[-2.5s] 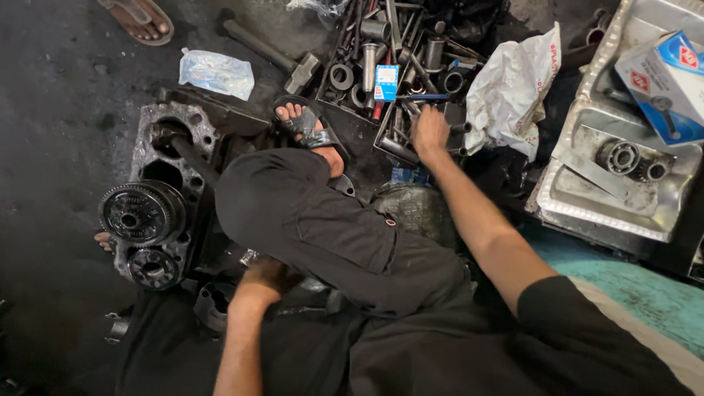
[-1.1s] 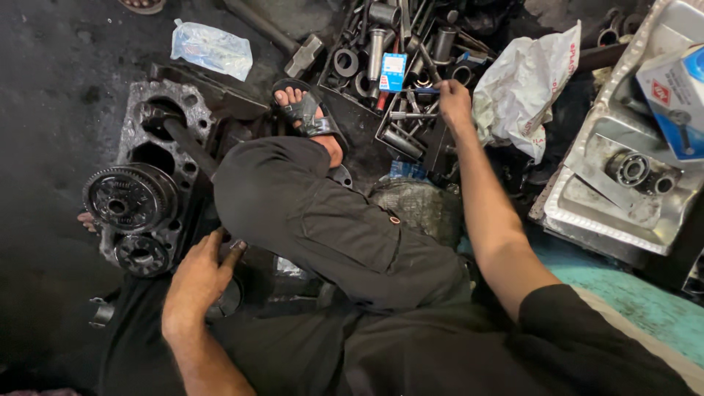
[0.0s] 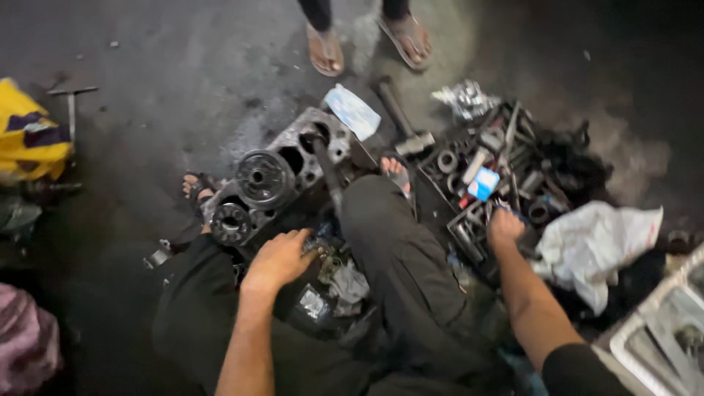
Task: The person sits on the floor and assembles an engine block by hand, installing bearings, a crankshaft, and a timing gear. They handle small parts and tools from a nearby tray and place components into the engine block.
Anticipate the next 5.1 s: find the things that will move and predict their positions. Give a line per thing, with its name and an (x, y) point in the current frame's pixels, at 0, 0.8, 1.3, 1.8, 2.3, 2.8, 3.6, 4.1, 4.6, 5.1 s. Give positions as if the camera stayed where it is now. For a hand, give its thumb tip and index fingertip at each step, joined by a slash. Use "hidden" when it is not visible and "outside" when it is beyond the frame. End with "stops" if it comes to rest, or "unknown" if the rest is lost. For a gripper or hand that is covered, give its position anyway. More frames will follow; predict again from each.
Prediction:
left hand: (317, 252)/(309, 230) (333, 246)/(319, 230) (333, 240)/(323, 224) (335, 238)/(325, 223) (337, 239)/(326, 224) (343, 236)/(330, 222) (345, 238)/(332, 221) (345, 238)/(332, 221) (342, 242)/(335, 223) (333, 254)/(327, 234)
right hand: (496, 208)/(496, 213) (482, 205)/(488, 209) (468, 215)/(487, 209) (470, 210)/(487, 209) (469, 202)/(486, 207) (468, 200)/(485, 205) (470, 199)/(485, 203) (475, 200)/(488, 204) (488, 204)/(496, 208) (488, 201)/(491, 209)

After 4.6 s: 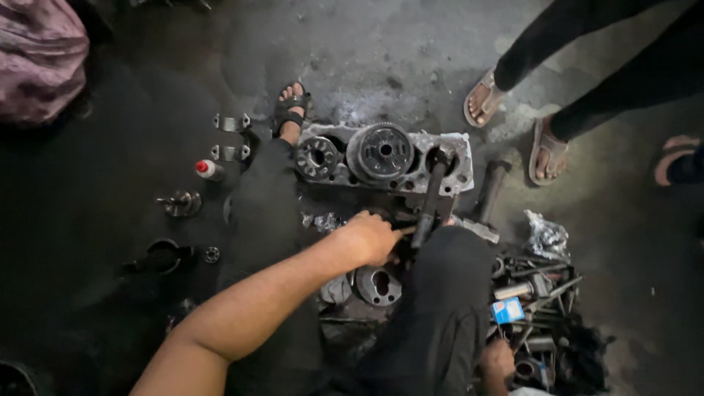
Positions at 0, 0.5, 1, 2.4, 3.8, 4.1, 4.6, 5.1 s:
left hand: (387, 260)/(392, 239) (378, 264)/(384, 244) (367, 263)/(377, 241) (370, 264)/(382, 245) (375, 270)/(380, 249) (369, 269)/(384, 245) (364, 262)/(379, 247) (362, 258)/(378, 243)
right hand: (495, 333)/(497, 341) (499, 331)/(494, 339) (494, 345)/(490, 349) (493, 345)/(493, 349) (492, 346)/(494, 351) (487, 344)/(491, 346) (578, 391)/(564, 388) (494, 349)/(493, 349)

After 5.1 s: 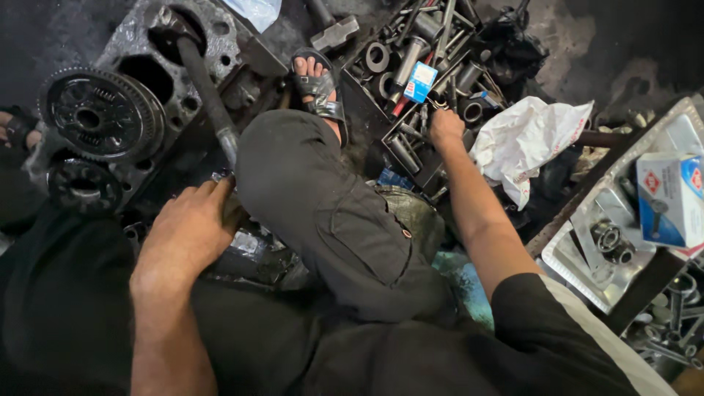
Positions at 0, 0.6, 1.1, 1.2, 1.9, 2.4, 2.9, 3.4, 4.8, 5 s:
shiny stepped steel rod: (419, 136) (419, 136) (419, 136) (419, 136) (419, 136) (419, 136) (417, 135) (418, 128) (491, 105) (491, 105)
left hand: (228, 215)/(228, 183) (228, 211)/(226, 180) (232, 215)/(228, 179) (233, 213)/(229, 179) (222, 203)/(213, 170) (209, 210)/(202, 186) (203, 229)/(194, 204) (174, 227)/(168, 188) (215, 210)/(205, 173) (215, 208)/(202, 173)
right hand: (435, 117)/(436, 117) (430, 114)/(431, 113) (426, 123)/(428, 120) (426, 124)/(431, 120) (547, 107)/(529, 110) (399, 139)/(400, 157) (427, 140)/(435, 131) (417, 141)/(426, 137) (459, 148)/(461, 166) (443, 147)/(449, 163)

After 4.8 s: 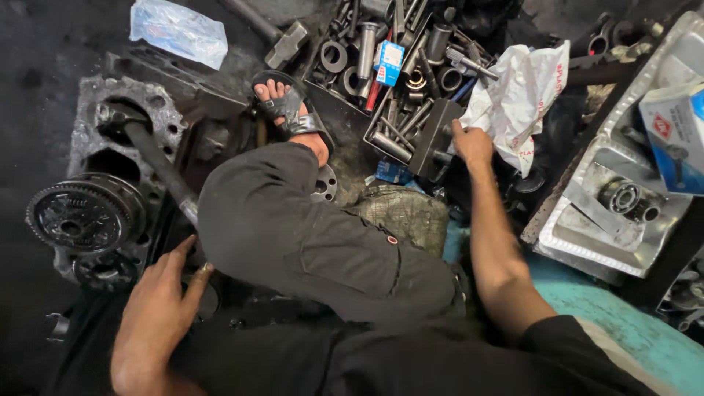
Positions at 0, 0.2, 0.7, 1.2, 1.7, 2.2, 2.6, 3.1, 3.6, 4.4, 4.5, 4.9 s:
dark steel block with bolts: (436, 139) (429, 143) (362, 172) stops
long dark steel rod: hidden hidden (417, 119) (417, 119) (417, 119) (417, 119) (417, 119) (409, 121) (445, 102) (468, 81) stops
left hand: (206, 269)/(190, 237) (205, 269)/(186, 239) (198, 272)/(183, 244) (193, 272)/(178, 245) (194, 270)/(181, 240) (192, 270)/(179, 242) (194, 271)/(181, 244) (195, 276)/(184, 242) (198, 278)/(183, 245) (200, 274)/(188, 240) stops
right hand: (451, 118)/(460, 134) (431, 125)/(445, 137) (364, 178)/(385, 178) (356, 158)/(376, 161) (396, 118)/(401, 126) (447, 112)/(447, 120) (462, 130)/(475, 129) (413, 107)/(423, 119) (459, 78)/(457, 92) (474, 96)/(467, 99) (465, 105)/(460, 108) (466, 105)/(458, 107)

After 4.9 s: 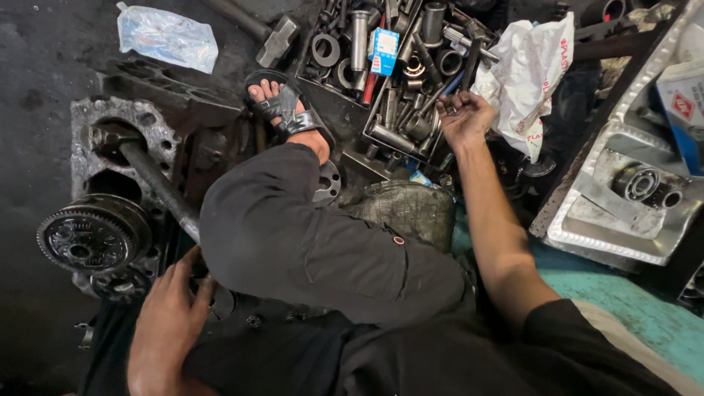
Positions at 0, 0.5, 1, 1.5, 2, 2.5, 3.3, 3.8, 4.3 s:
short dark socket tool: hidden hidden hidden (417, 84) (469, 61) (474, 33) hidden hidden hidden
steel tube: (393, 139) (393, 139) (393, 139) (393, 139) (393, 139) (390, 136) (489, 49) stops
left hand: (210, 278)/(195, 246) (214, 272)/(194, 245) (215, 273)/(196, 245) (210, 270)/(193, 242) (214, 271)/(194, 243) (133, 291)/(105, 277) (315, 228)/(310, 202) (318, 223)/(315, 203) (329, 217)/(326, 195)
right hand: (470, 87)/(461, 90) (420, 116)/(429, 128) (417, 109)/(423, 104) (403, 83)/(427, 82) (441, 60)/(452, 62) (381, 146)/(395, 134) (391, 112)/(397, 79) (388, 134)/(397, 74) (395, 112)/(426, 78)

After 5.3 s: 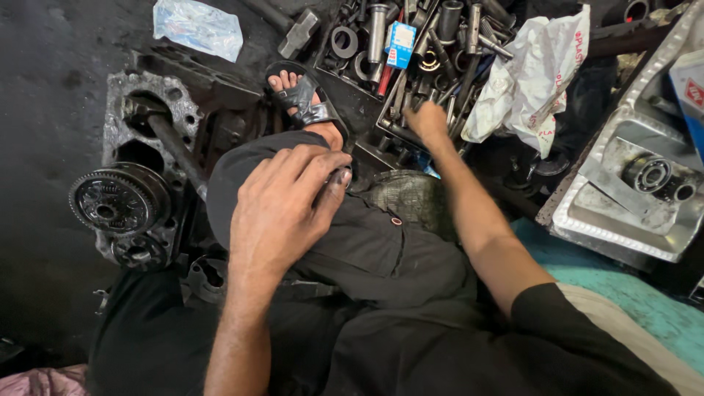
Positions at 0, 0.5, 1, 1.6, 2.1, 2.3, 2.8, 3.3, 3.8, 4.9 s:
flat steel bar: hidden hidden hidden hidden hidden (437, 50) (467, 10) (453, 28) (431, 13) hidden
flanged steel sleeve: (449, 21) (449, 21) (449, 21) (449, 21) (449, 21) (449, 21) (449, 21) (449, 21) (449, 21) (425, 20)
right hand: (400, 105)/(413, 107) (403, 97)/(418, 113) (472, 23)/(479, 33) (392, 100)/(401, 106) (399, 88)/(402, 104) (433, 62)/(433, 79) (460, 25)/(454, 40) (433, 41)/(430, 51) (428, 14)/(414, 24) (427, 23)/(425, 40)

